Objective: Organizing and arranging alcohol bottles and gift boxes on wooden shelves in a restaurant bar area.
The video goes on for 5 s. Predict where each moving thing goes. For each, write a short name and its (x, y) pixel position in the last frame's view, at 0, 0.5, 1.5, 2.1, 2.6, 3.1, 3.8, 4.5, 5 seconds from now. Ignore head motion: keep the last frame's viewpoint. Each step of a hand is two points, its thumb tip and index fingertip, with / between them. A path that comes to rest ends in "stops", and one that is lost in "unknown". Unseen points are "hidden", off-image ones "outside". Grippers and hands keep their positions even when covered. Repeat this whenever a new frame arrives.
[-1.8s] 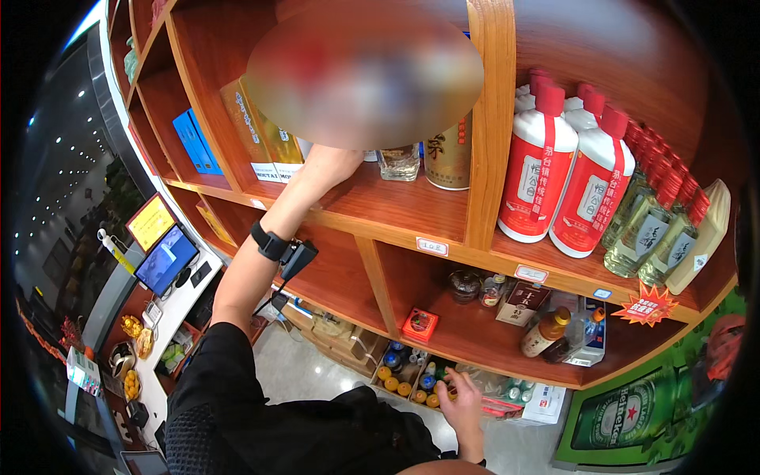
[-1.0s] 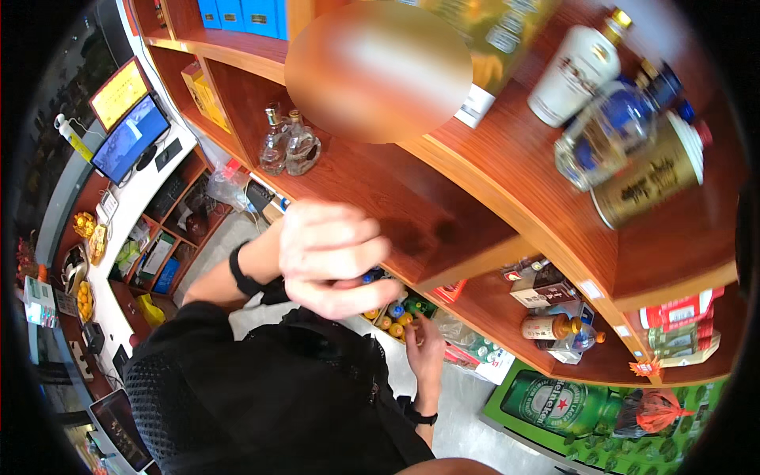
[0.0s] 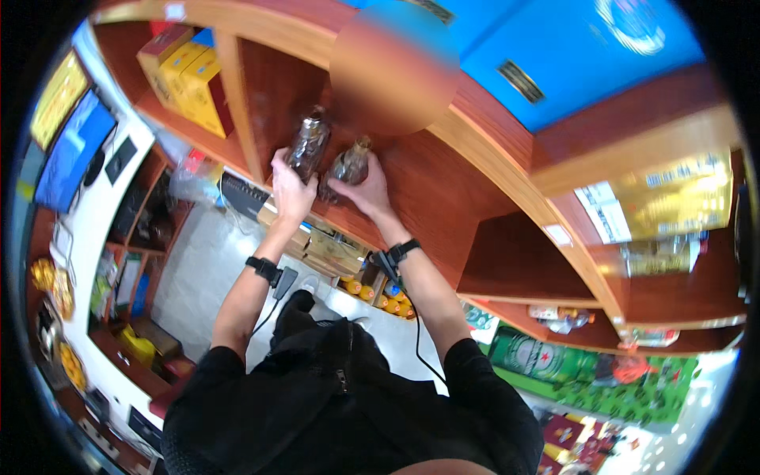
wide curved clear glass liquor bottle: (308, 145) (376, 212) (648, 320) (620, 246) (585, 189) (598, 174) (648, 248) (652, 252) (658, 244)
long-necked clear glass bottle with gold cap: (348, 169) (478, 301) (662, 355) (664, 269) (658, 227) (660, 210) (673, 206) (685, 203) (685, 203)
left hand: (315, 173)/(289, 146) (376, 238)/(358, 197) (644, 402)/(668, 336) (638, 340)/(646, 215) (614, 290)/(581, 128) (631, 256)/(619, 113) (666, 300)/(689, 217) (659, 285)/(687, 239) (660, 270)/(695, 246)
right hand: (335, 184)/(362, 152) (476, 317)/(502, 286) (672, 386)/(686, 325) (683, 295)/(686, 236) (680, 233)/(680, 200) (678, 203)/(697, 183) (649, 301)/(680, 278) (656, 297)/(672, 283) (656, 291)/(674, 288)

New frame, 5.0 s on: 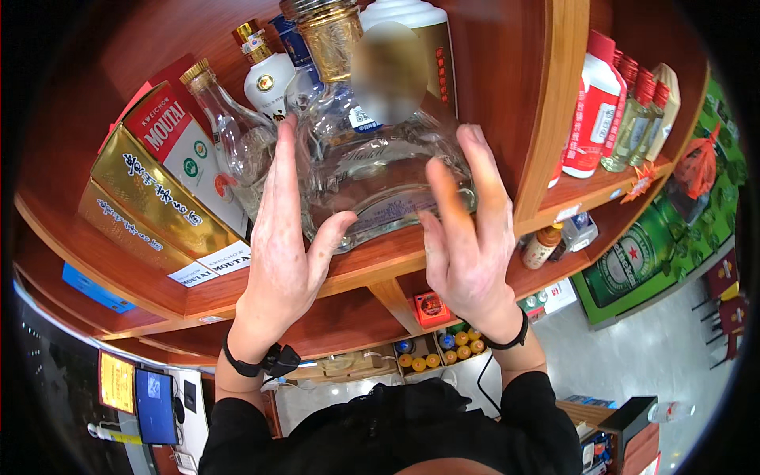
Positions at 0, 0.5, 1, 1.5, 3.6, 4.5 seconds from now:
wide curved clear glass liquor bottle: (374, 154) (362, 163) (407, 186) stops
left hand: (349, 211)/(283, 124) (352, 233)/(255, 160) (362, 420)/(359, 407) (337, 466)/(340, 467) (208, 458)/(201, 460) (212, 453)/(213, 455)
right hand: (432, 206)/(433, 160) (438, 222)/(430, 191) (478, 421)/(480, 411) (507, 469)/(505, 463) outside/(302, 474) outside

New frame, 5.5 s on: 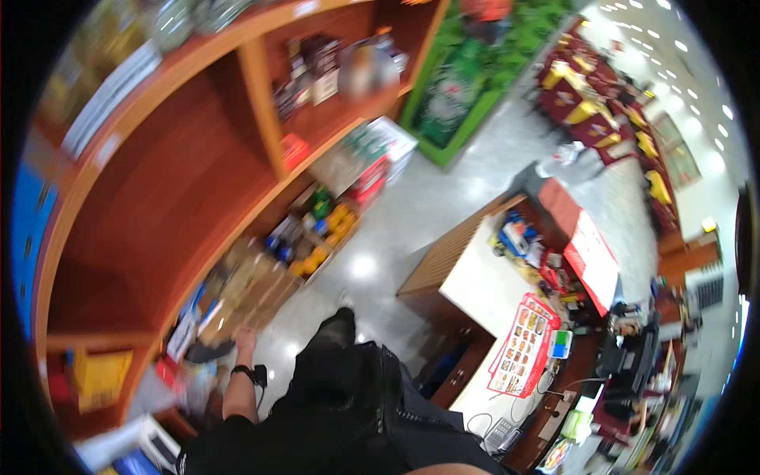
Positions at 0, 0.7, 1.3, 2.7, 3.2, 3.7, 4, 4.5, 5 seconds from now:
left hand: (258, 328)/(256, 329) (351, 139)/(347, 116) (360, 145)/(347, 118) (420, 389)/(420, 388) (384, 421)/(386, 420) (322, 437)/(327, 437) (301, 447)/(305, 447) (256, 466)/(257, 463) (296, 460)/(299, 460)
right hand: (445, 352)/(447, 352) (459, 277)/(473, 273) (475, 226)/(463, 242) (402, 267)/(404, 261) (244, 296)/(219, 263) (224, 291)/(207, 270) (214, 298)/(197, 273) (104, 367)/(100, 352) (100, 356)/(95, 343)

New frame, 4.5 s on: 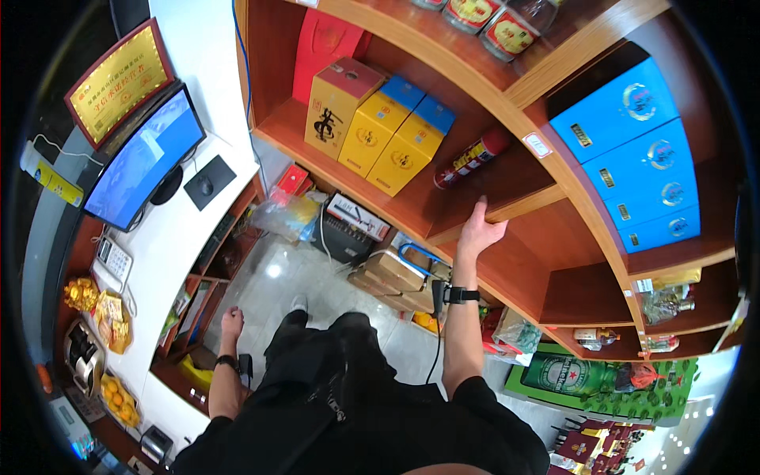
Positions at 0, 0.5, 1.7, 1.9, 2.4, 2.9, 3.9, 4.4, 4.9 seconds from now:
pair of yellow gift boxes: (389, 145) (389, 145) (389, 145) (389, 145) (389, 145) (386, 125) (377, 153) (371, 156) (362, 204)
left hand: (240, 308)/(239, 306) (265, 354)/(261, 355) (284, 329)/(282, 326) (317, 323)/(314, 314) (347, 313)/(341, 299) (437, 156)/(450, 118) (360, 165)/(381, 149) (339, 173)/(354, 158) (353, 201)/(334, 157)
right hand: (482, 196)/(497, 196) (485, 188)/(500, 187) (378, 438)/(380, 440) (364, 442)/(365, 433) (365, 432)/(365, 428) (363, 429)/(360, 426) (369, 213)/(406, 166) (356, 163)/(374, 114) (356, 214)/(379, 159)

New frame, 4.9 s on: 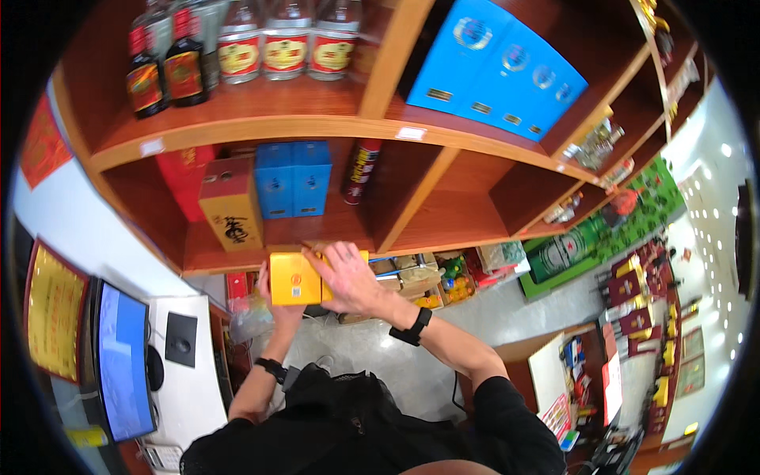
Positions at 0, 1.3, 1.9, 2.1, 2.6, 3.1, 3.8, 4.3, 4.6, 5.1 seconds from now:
pair of yellow gift boxes: (315, 277) (498, 221) (488, 195) (485, 186) (494, 175) (498, 171) (500, 187) stops
left hand: (310, 286)/(269, 266) (493, 232)/(477, 206) (484, 203)/(462, 181) (488, 192)/(471, 170) (502, 188)/(490, 167) (503, 188)/(493, 167) (491, 242)/(490, 231) (457, 443)/(453, 446) (452, 443)/(446, 445) (414, 451)/(412, 452)
right hand: (325, 301)/(308, 250) (515, 231)/(521, 196) (516, 183)/(510, 163) (515, 180)/(522, 165) (500, 205)/(505, 198) (501, 205)/(505, 199) (503, 212)/(503, 206) (505, 223)/(506, 212) (507, 237)/(509, 227) (421, 321)/(413, 308)

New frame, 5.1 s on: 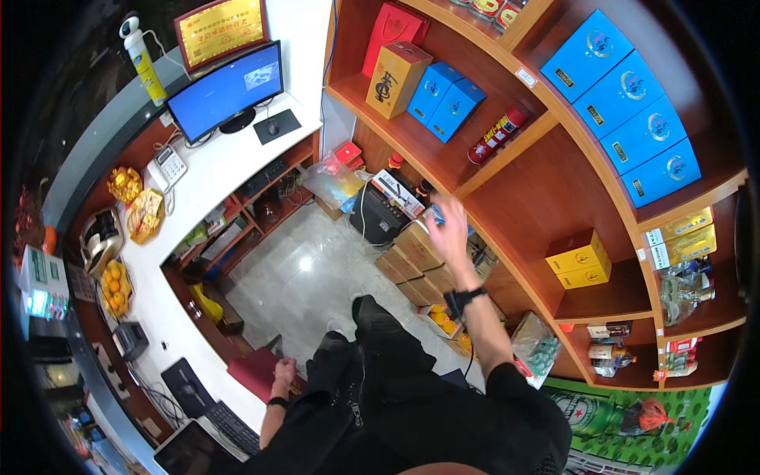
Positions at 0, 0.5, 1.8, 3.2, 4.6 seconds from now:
pair of small blue gift boxes: (445, 102) (448, 98) (428, 93) (446, 169) (559, 214)
left hand: (293, 360)/(291, 361) (241, 327)/(238, 326) (232, 206)/(231, 212) (440, 160)/(449, 158) (563, 235)/(564, 201)
right hand: (431, 216)/(437, 199) (433, 77)/(454, 61) (413, 86)/(429, 56) (463, 147)/(481, 110) (564, 260)/(566, 261)

